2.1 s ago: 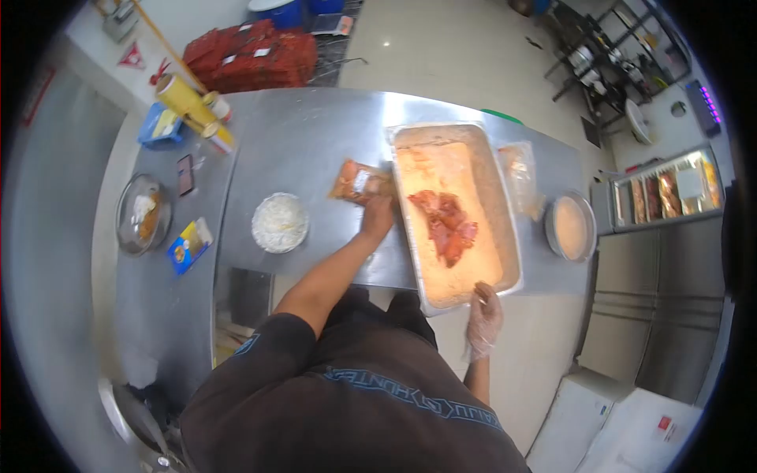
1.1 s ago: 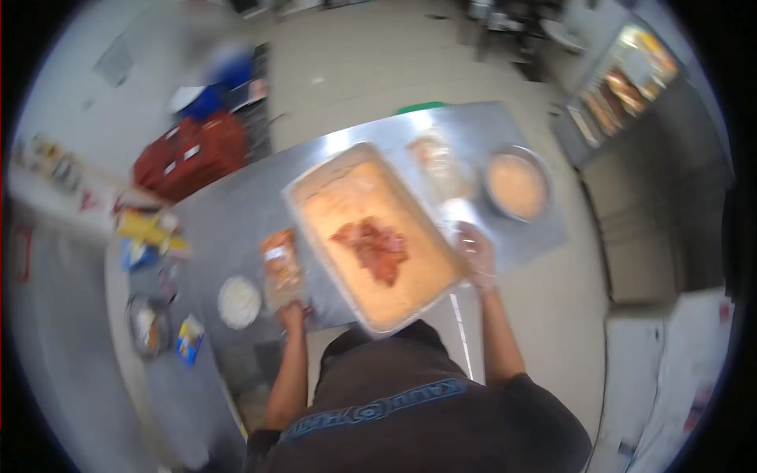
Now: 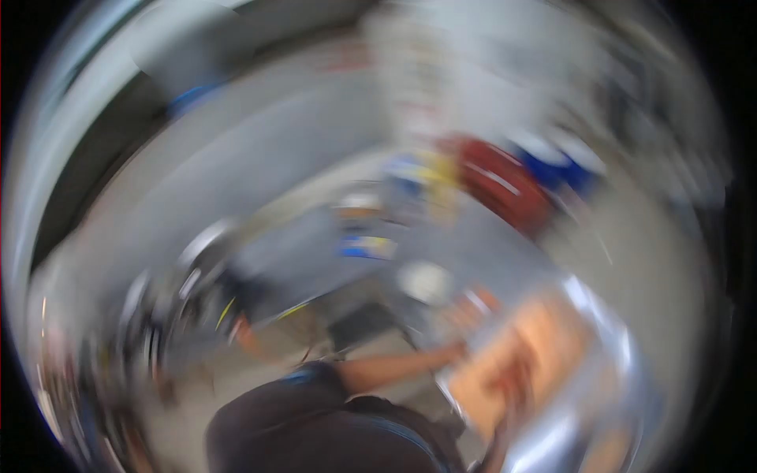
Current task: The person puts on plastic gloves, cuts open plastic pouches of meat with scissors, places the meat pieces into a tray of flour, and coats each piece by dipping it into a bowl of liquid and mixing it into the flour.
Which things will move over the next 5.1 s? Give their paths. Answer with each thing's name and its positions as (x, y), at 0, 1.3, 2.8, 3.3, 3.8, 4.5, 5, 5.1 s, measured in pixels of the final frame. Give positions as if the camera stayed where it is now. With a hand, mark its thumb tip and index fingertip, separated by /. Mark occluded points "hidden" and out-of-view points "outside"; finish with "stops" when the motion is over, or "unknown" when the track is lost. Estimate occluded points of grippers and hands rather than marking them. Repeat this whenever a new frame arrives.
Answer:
red-handled scissors: hidden hidden (98, 344) (112, 349) (106, 385) (151, 413) (220, 426) (238, 436)
left hand: (471, 365)/(463, 364) (212, 457)/(214, 459) (102, 367)/(104, 368) (118, 353)/(117, 355) (116, 385)/(118, 386) (159, 413)/(158, 414) (235, 423)/(247, 431) (250, 427)/(264, 439)
right hand: (491, 377)/(497, 366) (160, 337)/(159, 335) (113, 357)/(114, 355) (110, 404)/(114, 405) (135, 457)/(138, 458) (167, 471)/(173, 471) outside outside

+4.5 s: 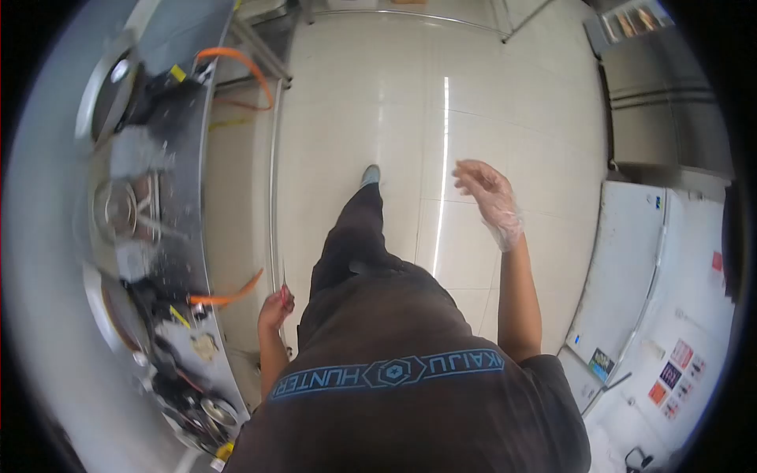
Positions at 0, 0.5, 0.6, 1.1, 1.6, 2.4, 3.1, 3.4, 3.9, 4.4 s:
red-handled scissors: (285, 291) outside outside outside outside outside outside outside outside outside
left hand: (286, 290)/(287, 297) outside outside outside outside outside outside outside outside outside
right hand: (464, 176)/(460, 166) (580, 143)/(579, 142) (576, 116)/(574, 116) outside outside outside outside outside outside outside

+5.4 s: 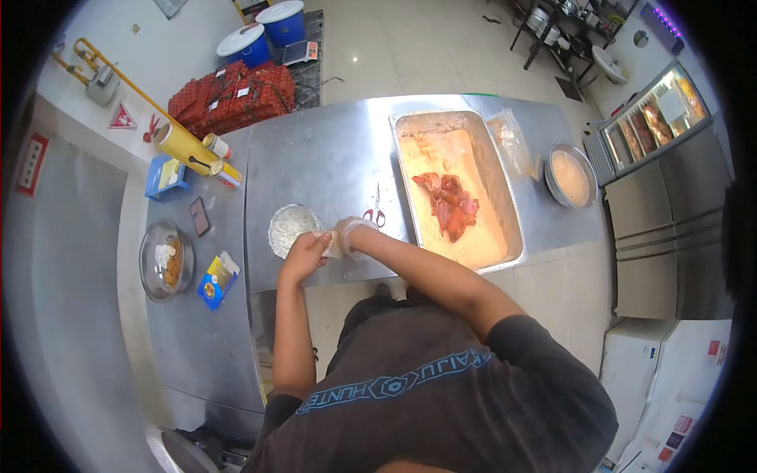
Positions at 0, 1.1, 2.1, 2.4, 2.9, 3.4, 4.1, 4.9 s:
labelled plastic pouch of meat: (334, 244) (337, 238) (343, 234) (344, 235) (341, 243) (349, 228) (329, 177) (330, 194)
raw chicken piece: hidden (351, 239) (488, 232) (494, 239) stops
raw chicken drumstick: hidden hidden hidden hidden hidden (387, 218) (483, 236) (487, 193)
left hand: (327, 235)/(334, 244) (320, 229)/(328, 241) (315, 219)/(324, 231) (329, 220)/(335, 232) (332, 235)/(340, 245) (330, 205)/(333, 219) (325, 197)/(330, 209) (401, 257)/(395, 256)
right hand: (340, 251)/(340, 242) (342, 246)/(346, 240) (489, 221)/(493, 230) (440, 213)/(439, 207) (336, 247)/(340, 240) (404, 221)/(402, 223) (486, 236)/(495, 229) (500, 195)/(502, 187)

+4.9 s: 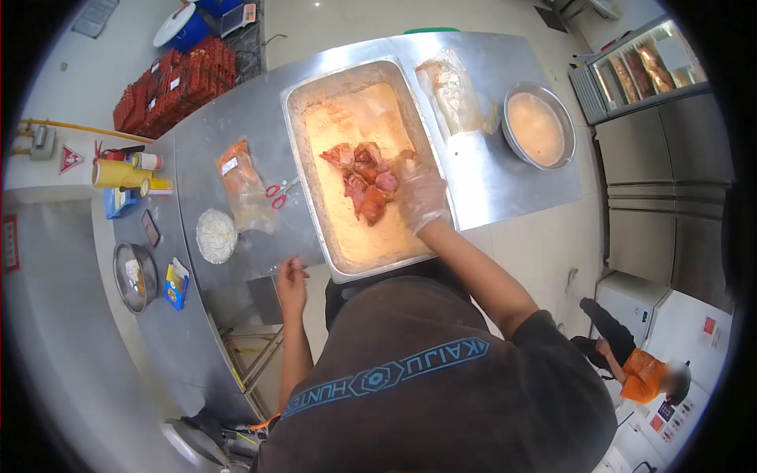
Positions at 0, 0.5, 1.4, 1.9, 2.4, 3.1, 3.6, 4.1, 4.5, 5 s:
left hand: (298, 262)/(298, 257) (333, 262)/(318, 243) stops
right hand: (407, 178)/(409, 165) (374, 253)/(377, 228) (365, 144)/(372, 136) (342, 260)/(351, 240) (397, 166)/(405, 162) (333, 220)/(327, 197) (358, 242)/(359, 221) (360, 163)/(358, 150) (337, 194)/(332, 158) (359, 125)/(369, 116)

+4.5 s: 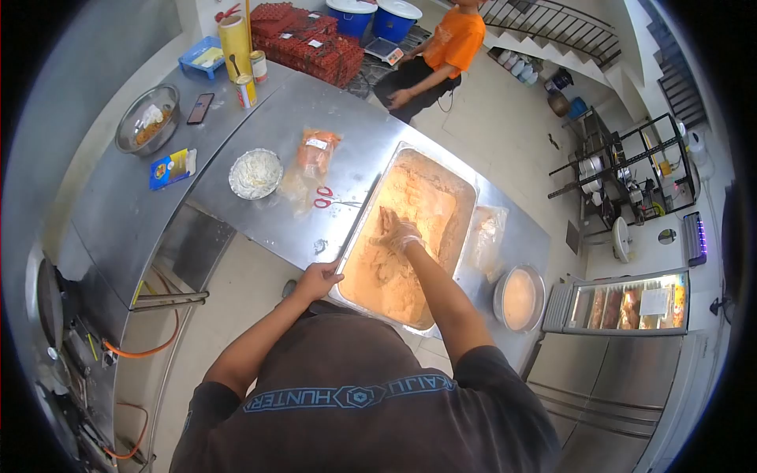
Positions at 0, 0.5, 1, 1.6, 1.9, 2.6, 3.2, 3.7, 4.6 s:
pile of raw meat pieces: (395, 246) (403, 252) (403, 252) (389, 261) (383, 260) (397, 271) (406, 271) (396, 272) (404, 260)
right hand: (378, 238)/(395, 213) (430, 210)/(436, 210) (432, 185)/(450, 179) (385, 212)/(388, 207) (370, 218)/(373, 211) (410, 251)/(424, 244) (421, 251)/(425, 238) (401, 275)/(415, 269) (396, 279)/(403, 272)

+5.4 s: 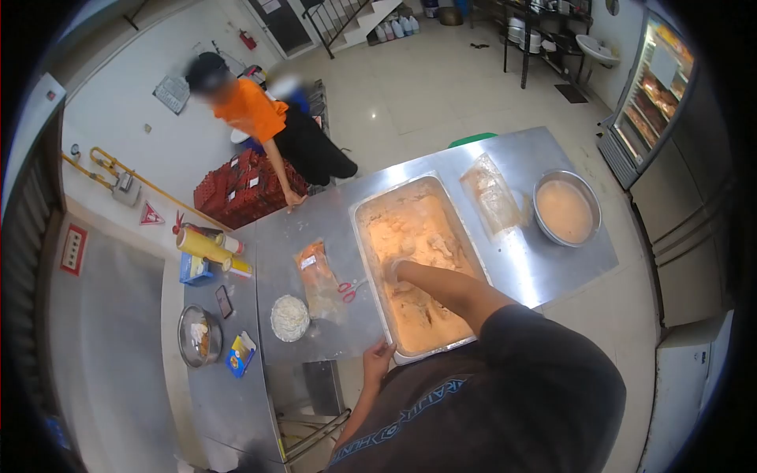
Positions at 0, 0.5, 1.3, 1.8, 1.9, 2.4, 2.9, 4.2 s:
pile of raw meat pieces: (422, 289) (431, 288) (413, 276) (412, 279) (413, 278) (418, 280) (419, 289) (424, 286)
left hand: (394, 344)/(386, 334) (395, 344)/(387, 335) (393, 348)/(387, 345) (393, 346)/(388, 339) (393, 346)/(384, 337) (396, 347)/(391, 337) (344, 382)/(343, 377) outside
right hand: (389, 279)/(391, 272) (422, 294)/(413, 285) (409, 277)/(409, 267) (385, 274)/(379, 273) (386, 279)/(380, 272) (388, 283)/(390, 276) (437, 304)/(438, 291) (400, 254)/(409, 253)

